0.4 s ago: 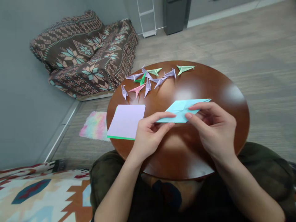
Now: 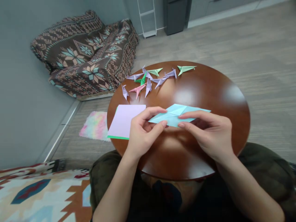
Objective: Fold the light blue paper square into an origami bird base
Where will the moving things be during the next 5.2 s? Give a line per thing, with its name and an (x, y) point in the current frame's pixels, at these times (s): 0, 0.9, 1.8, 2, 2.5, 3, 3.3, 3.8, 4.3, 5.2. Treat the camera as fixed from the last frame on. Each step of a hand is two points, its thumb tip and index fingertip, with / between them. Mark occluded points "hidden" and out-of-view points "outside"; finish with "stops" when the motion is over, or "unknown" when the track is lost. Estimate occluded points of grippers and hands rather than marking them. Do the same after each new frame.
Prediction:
light blue folded paper: (175, 115) (176, 114) (172, 118) (172, 119) (174, 121) (176, 120) (176, 121) (172, 123) (171, 139) (177, 136)
left hand: (170, 123)/(167, 115) (175, 122)/(171, 119) (174, 130)/(172, 117) (174, 131)/(173, 122) (174, 128)/(173, 127) (175, 123)/(168, 121) (176, 122)/(163, 119) (173, 119)/(167, 120) (182, 131)/(177, 133) (189, 126)/(191, 133)
right hand: (176, 125)/(180, 120) (176, 125)/(181, 116) (175, 126)/(174, 128) (175, 128)/(175, 128) (177, 125)/(177, 129) (179, 124)/(180, 128) (179, 125)/(182, 129) (174, 128)/(176, 127) (176, 124)/(177, 121) (182, 119)/(185, 124)

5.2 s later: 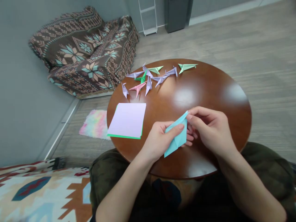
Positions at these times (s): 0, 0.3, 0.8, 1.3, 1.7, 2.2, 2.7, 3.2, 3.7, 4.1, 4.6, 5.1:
light blue folded paper: (177, 135) (176, 135) (179, 134) (176, 133) (174, 132) (175, 135) (173, 136) (173, 137) (174, 138) (177, 129) (174, 122) (178, 120)
left hand: (189, 125)/(191, 132) (187, 124)/(192, 134) (186, 126)/(193, 128) (187, 123)/(189, 132) (188, 123)/(188, 131) (187, 126)/(189, 133) (186, 126)/(186, 130) (187, 122)/(187, 132) (188, 124)/(190, 133) (174, 116)/(172, 120) (177, 118)/(170, 121) (181, 122)/(177, 122)
right hand: (183, 118)/(185, 122) (177, 121)/(182, 126) (181, 116)/(183, 123) (181, 116)/(184, 125) (178, 123)/(182, 125) (185, 113)/(188, 128) (182, 118)/(183, 121) (178, 122)/(182, 123) (183, 116)/(185, 126) (175, 124)/(179, 119) (173, 129)/(180, 115) (174, 129)/(179, 118)

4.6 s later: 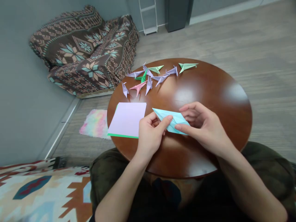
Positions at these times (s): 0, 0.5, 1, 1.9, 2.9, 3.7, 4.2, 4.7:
light blue folded paper: (174, 121) (178, 119) (178, 120) (177, 125) (171, 124) (159, 126) (160, 125) (162, 118)
left hand: (177, 117)/(170, 121) (181, 122)/(178, 122) (177, 119)/(175, 122) (178, 118)/(169, 127) (172, 116)/(167, 120) (166, 120)/(161, 122) (168, 124)/(161, 126) (161, 115)/(156, 112)
right hand: (173, 129)/(180, 115) (174, 129)/(179, 118) (175, 129)/(178, 121) (173, 128)/(179, 119) (167, 125)/(171, 128) (159, 129)/(162, 128) (166, 123)/(171, 120) (164, 124)/(174, 125)

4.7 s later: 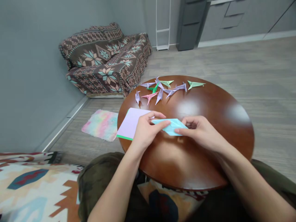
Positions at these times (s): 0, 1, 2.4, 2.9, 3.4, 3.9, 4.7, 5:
light blue folded paper: (172, 127) (174, 128) (175, 126) (174, 134) (175, 135) (169, 135) (162, 118) (153, 115)
left hand: (173, 124)/(167, 121) (175, 118)/(166, 128) (176, 121)/(173, 122) (173, 136)/(173, 139) (169, 132)/(170, 135) (170, 133)/(168, 135) (171, 117)/(167, 126) (165, 113)/(159, 120)
right hand: (174, 132)/(183, 135) (174, 129)/(177, 132) (178, 127)/(177, 129) (173, 136)/(175, 140) (178, 136)/(178, 139) (180, 136)/(178, 140) (182, 130)/(182, 134) (183, 129)/(182, 133)

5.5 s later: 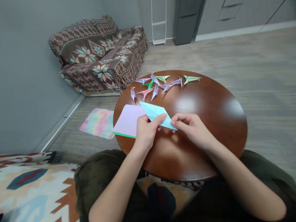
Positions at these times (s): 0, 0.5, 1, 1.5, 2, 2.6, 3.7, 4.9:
light blue folded paper: (159, 116) (168, 123) (164, 120) (154, 115) (164, 121) (169, 113) (167, 110) (169, 113)
left hand: (168, 115)/(162, 121) (172, 116)/(168, 122) (168, 114)/(166, 118) (157, 109)/(153, 115) (167, 115)/(163, 116) (151, 108)/(148, 107) (169, 117)/(165, 114) (170, 115)/(166, 119)
right hand: (171, 125)/(172, 130) (170, 125)/(173, 128) (174, 125)/(176, 129) (175, 126)/(175, 129) (169, 126)/(172, 128) (175, 119)/(176, 121) (173, 119)/(174, 116) (172, 120)/(176, 124)

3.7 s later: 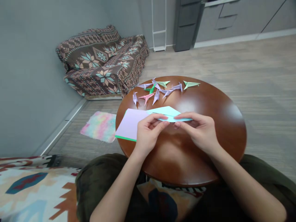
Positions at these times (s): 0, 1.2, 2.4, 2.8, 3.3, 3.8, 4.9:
light blue folded paper: (168, 114) (171, 117) (168, 126) (171, 126) (173, 133) (174, 128) (172, 129)
left hand: (170, 121)/(167, 118) (171, 119)/(168, 123) (169, 131)/(168, 122) (176, 133)/(174, 120) (179, 132)/(176, 127) (172, 118)/(165, 123) (165, 114)/(163, 122)
right hand: (174, 123)/(175, 120) (173, 124)/(177, 128) (173, 129)/(175, 123) (173, 127)/(185, 116) (174, 124)/(176, 125) (170, 124)/(172, 134) (169, 126)/(172, 135)

